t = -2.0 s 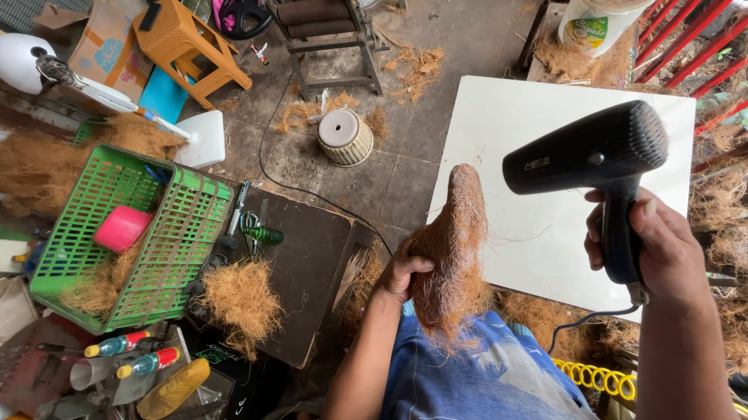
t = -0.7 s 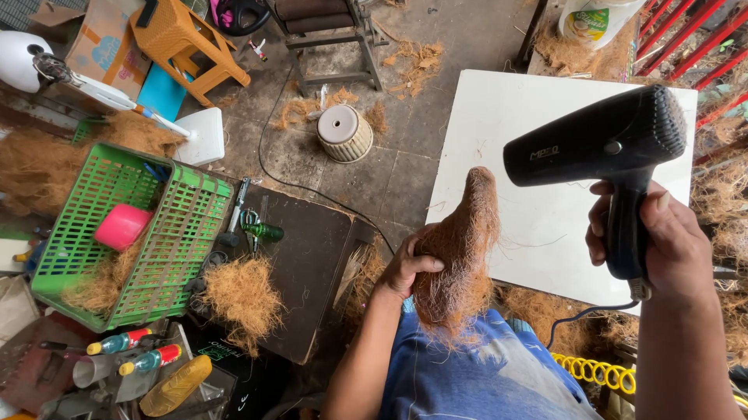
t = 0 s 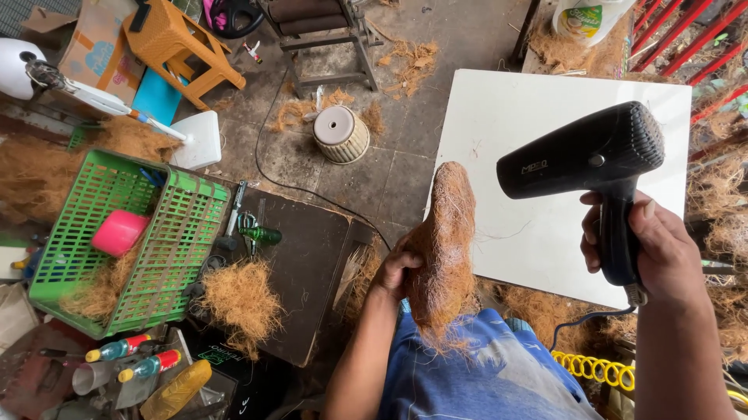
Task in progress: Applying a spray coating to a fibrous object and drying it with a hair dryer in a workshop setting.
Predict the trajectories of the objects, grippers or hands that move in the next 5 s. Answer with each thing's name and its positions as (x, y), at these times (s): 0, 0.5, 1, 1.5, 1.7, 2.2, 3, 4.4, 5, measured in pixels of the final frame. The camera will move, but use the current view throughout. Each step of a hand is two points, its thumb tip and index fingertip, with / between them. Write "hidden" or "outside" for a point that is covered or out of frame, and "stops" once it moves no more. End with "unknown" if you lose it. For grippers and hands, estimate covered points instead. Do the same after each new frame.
coconut-fiber-covered shoe form: (444, 252) (449, 231) (447, 219) (451, 200) (446, 191) (436, 174) (434, 142) (423, 163) (426, 159)
black hair dryer: (591, 160) (562, 163) (539, 192) (529, 202) (542, 197) (555, 182) (497, 169) (508, 149) (522, 143)
left hand: (423, 263)/(445, 227) (445, 241)/(434, 209) (444, 235)/(435, 211) (453, 213)/(443, 182) (450, 207)/(433, 177) (439, 192)/(408, 164) (415, 164)/(416, 127) (398, 177)/(412, 150) (413, 171)/(421, 145)
right hand: (640, 211)/(591, 201) (604, 214)/(565, 203) (561, 247)/(554, 240) (550, 239)/(532, 236) (558, 237)/(540, 232) (573, 222)/(552, 221) (488, 202)/(487, 202) (499, 183)/(498, 182) (515, 179)/(512, 182)

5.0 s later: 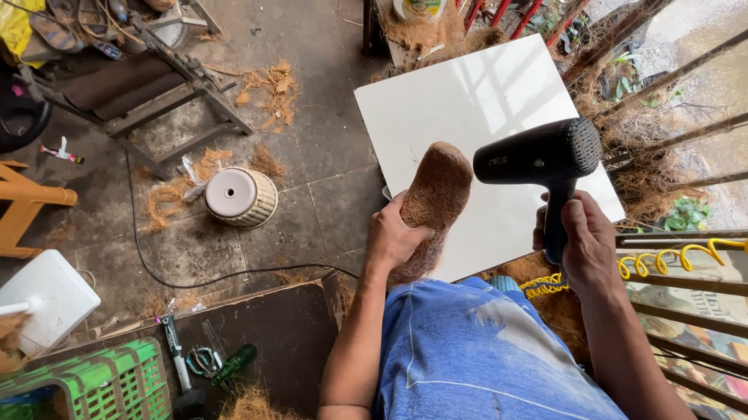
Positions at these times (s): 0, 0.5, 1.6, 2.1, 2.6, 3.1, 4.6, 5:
coconut-fiber-covered shoe form: (431, 208) (424, 212) (386, 227) (382, 232) (381, 216) (384, 213) (377, 222) (378, 222)
black hair dryer: (545, 160) (533, 180) (506, 154) (497, 145) (493, 187) (486, 205) (493, 228) (489, 229)
left hand: (430, 227)/(411, 194) (424, 228)/(414, 196) (372, 242)/(385, 212) (373, 233)/(383, 210) (364, 235)/(371, 220) (367, 234)/(365, 227) (363, 238)/(366, 230) (362, 240)/(369, 231)
right hand: (572, 200)/(546, 197) (565, 220)/(532, 219) (545, 198)/(507, 200) (541, 183)/(500, 189) (535, 233)/(500, 230) (529, 252)/(500, 253) (544, 267)/(517, 271) (540, 266)/(510, 264)

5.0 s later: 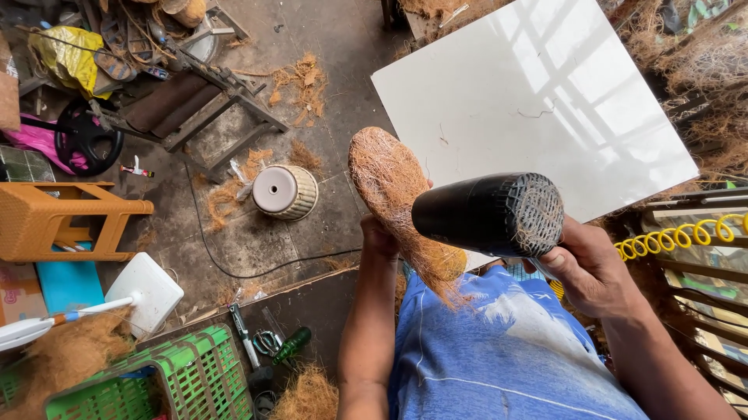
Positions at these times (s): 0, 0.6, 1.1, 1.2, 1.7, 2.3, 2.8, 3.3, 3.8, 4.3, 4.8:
coconut-fiber-covered shoe form: (403, 209) (406, 208) (411, 213) (412, 219) (420, 227) (430, 221) (427, 220) (425, 219) (442, 189) (452, 166) (447, 160)
black hair dryer: (496, 217) (498, 218) (507, 201) (519, 176) (528, 129) (537, 136) (534, 135) (530, 138) (554, 122) (578, 117) (518, 164)
left hand: (389, 228)/(395, 219) (393, 227)/(404, 219) (397, 228)/(411, 222) (410, 217)/(427, 211) (418, 209)/(438, 206) (440, 227)/(453, 189) (432, 225)/(448, 190) (426, 227)/(445, 194) (438, 206)/(439, 184) (444, 198)/(417, 157) (443, 198)/(415, 161)
right hand: (549, 255)/(523, 252) (552, 256)/(523, 253) (559, 247)/(533, 246) (569, 230)/(539, 229) (577, 185)/(537, 176) (590, 185)/(549, 177) (585, 185)/(547, 179) (581, 187)/(547, 181) (600, 177)/(566, 171) (611, 166)/(584, 157) (550, 210)/(536, 197)

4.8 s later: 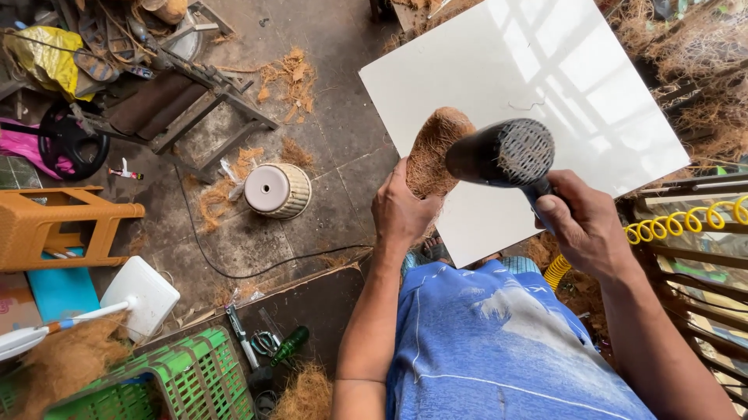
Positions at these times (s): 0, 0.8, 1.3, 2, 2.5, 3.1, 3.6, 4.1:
coconut-fiber-covered shoe form: (436, 155) (420, 176) (462, 190) (649, 194) outside outside outside outside
black hair dryer: (507, 157) (524, 127) (612, 109) outside outside outside outside outside
left hand: (433, 194)/(404, 157) (427, 194)/(419, 150) (463, 208)/(451, 166) (646, 208)/(645, 176) outside outside outside outside
right hand: (540, 204)/(526, 191) (560, 171)/(543, 165) (631, 161)/(608, 151) outside outside unknown

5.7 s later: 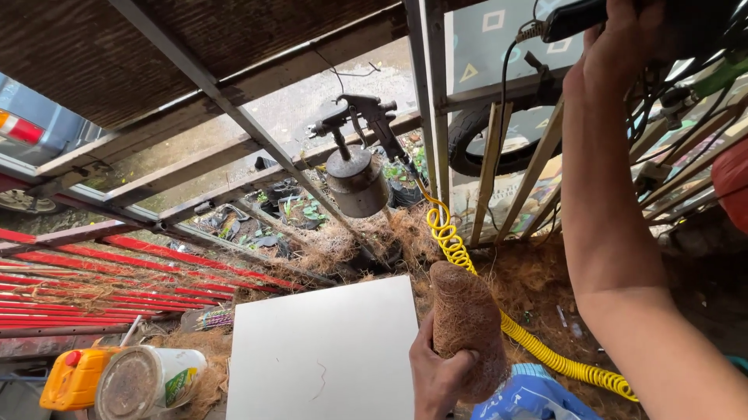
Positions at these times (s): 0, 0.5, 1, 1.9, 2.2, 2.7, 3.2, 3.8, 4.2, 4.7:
coconut-fiber-covered shoe form: (467, 327) (411, 322) outside outside outside outside outside outside outside outside
left hand: (470, 352)/(447, 301) (425, 352)/(390, 321) outside outside outside outside outside outside outside outside

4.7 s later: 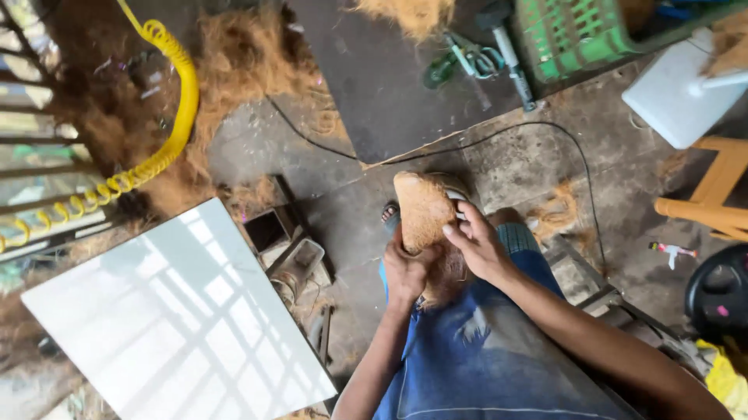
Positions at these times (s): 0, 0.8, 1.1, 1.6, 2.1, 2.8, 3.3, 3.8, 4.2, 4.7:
coconut-fiber-covered shoe form: (429, 230) (398, 125) (383, 130) (395, 148) (420, 151) (409, 161) (409, 164) (405, 134) stops
left hand: (440, 246)/(420, 224) (403, 130)/(375, 117) (374, 140)/(371, 122) (389, 150)/(391, 134) (410, 159)/(421, 147) (410, 178)/(403, 155) (414, 189)/(393, 158) (414, 166)/(396, 131) (399, 167)/(382, 131) (383, 136)/(386, 102)
right hand: (451, 228)/(453, 204) (434, 107)/(418, 105) (436, 107)/(416, 112) (419, 112)/(400, 108) (429, 121)/(420, 119) (424, 117)/(409, 115) (416, 112)/(392, 120) (417, 111)/(395, 110) stops

